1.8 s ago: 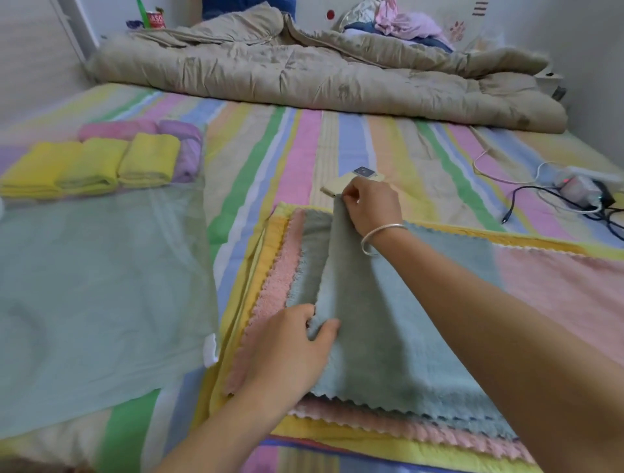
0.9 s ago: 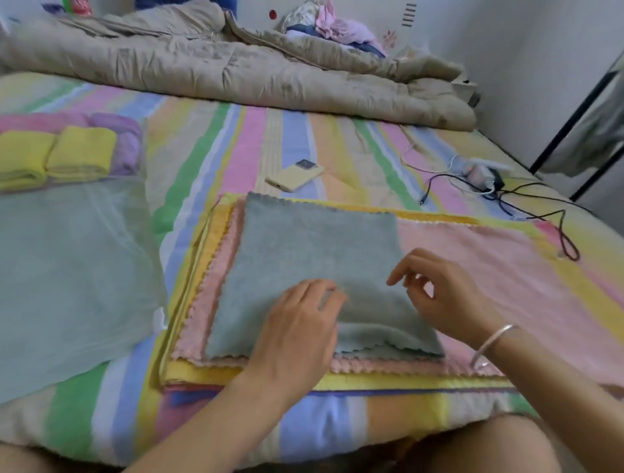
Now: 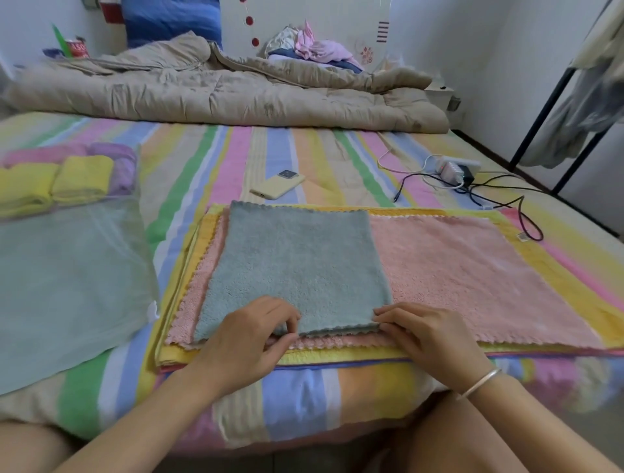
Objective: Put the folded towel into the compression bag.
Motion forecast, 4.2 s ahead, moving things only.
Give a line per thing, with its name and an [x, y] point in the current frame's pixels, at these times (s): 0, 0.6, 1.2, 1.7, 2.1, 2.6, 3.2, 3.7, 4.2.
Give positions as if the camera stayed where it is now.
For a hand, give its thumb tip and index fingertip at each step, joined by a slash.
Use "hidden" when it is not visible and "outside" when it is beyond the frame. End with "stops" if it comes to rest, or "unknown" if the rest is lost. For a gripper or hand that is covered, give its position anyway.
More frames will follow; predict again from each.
grey-blue towel: [295, 270] [294, 273] [280, 265] [267, 278] [262, 277] [261, 274] [260, 266] [257, 264] [258, 259]
left hand: [298, 334]/[293, 334] [404, 296]/[372, 285] [331, 290]/[327, 298] [228, 304]/[221, 314] [214, 301]/[210, 294] [215, 300]/[206, 273] [249, 280]/[259, 266] [267, 333]/[269, 304] [229, 318]/[240, 284]
right hand: [382, 323]/[376, 324] [365, 223]/[364, 229] [322, 193]/[322, 196] [247, 203]/[245, 201] [249, 202]/[237, 188] [240, 229]/[248, 206] [308, 308]/[287, 281] [291, 325]/[273, 300] [295, 291]/[275, 271]

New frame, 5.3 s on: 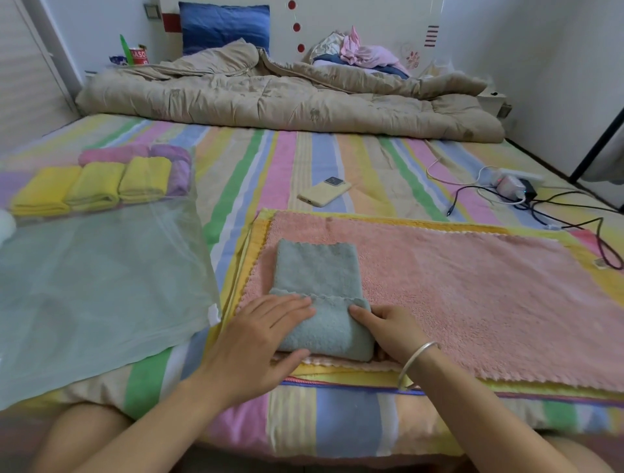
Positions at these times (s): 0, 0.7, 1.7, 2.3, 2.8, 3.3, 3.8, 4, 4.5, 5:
grey-blue towel: [320, 300] [319, 269] [279, 292] outside outside [31, 348] [74, 266] [63, 264] [59, 237] [49, 233]
clear compression bag: [97, 268] [97, 268] [97, 268] [97, 268] [49, 281] outside [36, 282] [156, 254] stops
left hand: [310, 349]/[316, 309] [298, 241]/[286, 259] [284, 276]/[298, 250] outside outside outside [19, 234]/[35, 232] [53, 260]/[47, 242] [44, 255]/[62, 246] [69, 269]/[52, 244]
right hand: [350, 304]/[353, 326] [344, 250]/[352, 244] [283, 245]/[283, 220] [50, 367]/[52, 336] [61, 374]/[78, 362] outside outside/[2, 258] [62, 237]/[54, 234] [54, 255]/[47, 230] [88, 256]/[80, 234]

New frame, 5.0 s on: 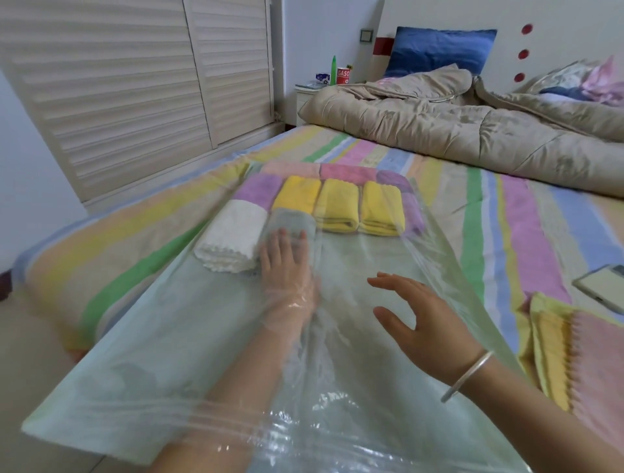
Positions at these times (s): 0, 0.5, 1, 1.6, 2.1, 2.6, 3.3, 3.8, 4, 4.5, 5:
grey-blue towel: [290, 242] [275, 236] stops
left hand: [306, 290]/[296, 257] outside outside outside outside outside outside outside outside outside outside
right hand: [373, 310]/[366, 279] outside/[593, 470] outside unknown

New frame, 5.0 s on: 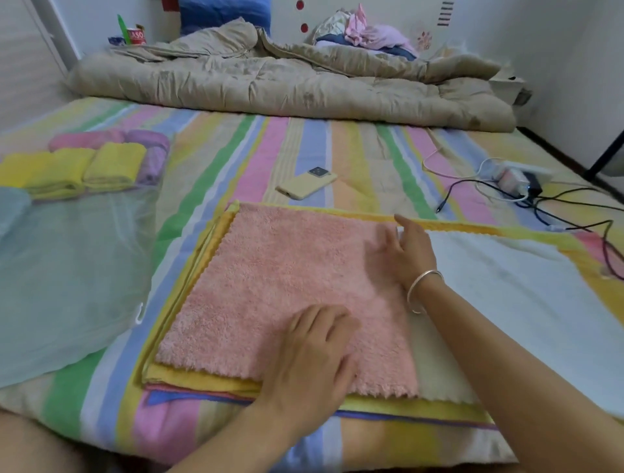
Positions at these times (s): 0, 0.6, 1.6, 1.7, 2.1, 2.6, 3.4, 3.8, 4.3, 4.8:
pink towel: [297, 293] [298, 296] [260, 296] [258, 296] [242, 288] [233, 280] [276, 304] [279, 302] [278, 271] [290, 260]
left hand: [354, 355]/[359, 328] [399, 347]/[390, 342] [181, 335]/[206, 309] [177, 331]/[198, 303] [184, 329]/[196, 302] [256, 345]/[255, 284] [244, 296]/[232, 289] [264, 366]/[285, 319] [272, 257]/[276, 251] [277, 237]/[254, 247]
right hand: [389, 228]/[397, 216] [396, 248]/[376, 232] [236, 211]/[241, 200] [238, 205]/[242, 189] [258, 268]/[251, 246] [264, 341]/[250, 311] [317, 318]/[310, 331] [321, 320]/[313, 323] [310, 277]/[318, 257] [317, 240]/[332, 266]

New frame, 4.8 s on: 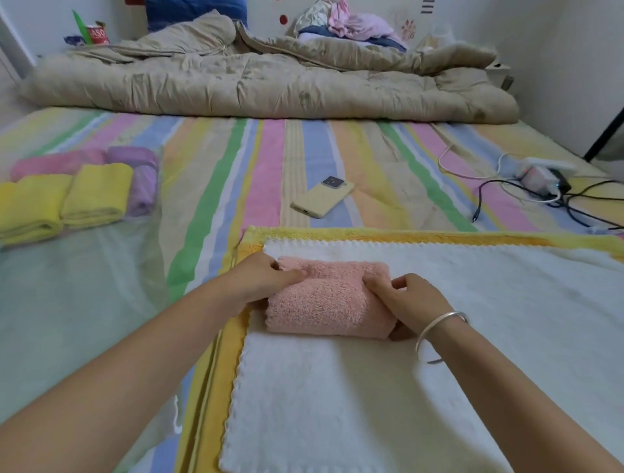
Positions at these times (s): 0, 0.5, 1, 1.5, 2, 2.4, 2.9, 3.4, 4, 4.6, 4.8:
pink towel: [330, 298] [229, 377] outside outside outside outside [3, 335] [32, 266] [29, 260] [18, 260] [19, 259]
clear compression bag: [73, 297] [73, 297] [73, 297] [73, 297] [43, 323] outside [25, 349] outside stops
left hand: [312, 272]/[283, 283] [265, 388]/[314, 289] outside outside outside outside outside [42, 252]/[48, 234] [88, 263]/[52, 226] [50, 269]/[55, 231] [79, 271]/[46, 223]
right hand: [363, 274]/[380, 301] [293, 339]/[301, 273] outside/[20, 434] outside [51, 452]/[67, 447] outside outside [36, 260]/[25, 251] [42, 262]/[28, 246] [84, 273]/[107, 238] [99, 276]/[122, 242]

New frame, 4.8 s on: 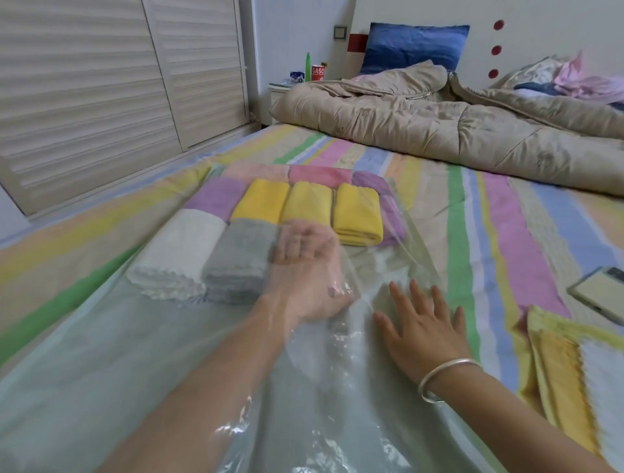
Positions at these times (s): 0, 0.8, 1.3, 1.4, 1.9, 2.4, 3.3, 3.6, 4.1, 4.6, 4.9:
white towel: [605, 390] [605, 390] [605, 390] [605, 390] outside outside outside outside outside outside outside
left hand: [349, 290]/[328, 233] [363, 438]/[331, 404] unknown
right hand: [378, 308]/[394, 275] [472, 379]/[478, 330] outside outside unknown

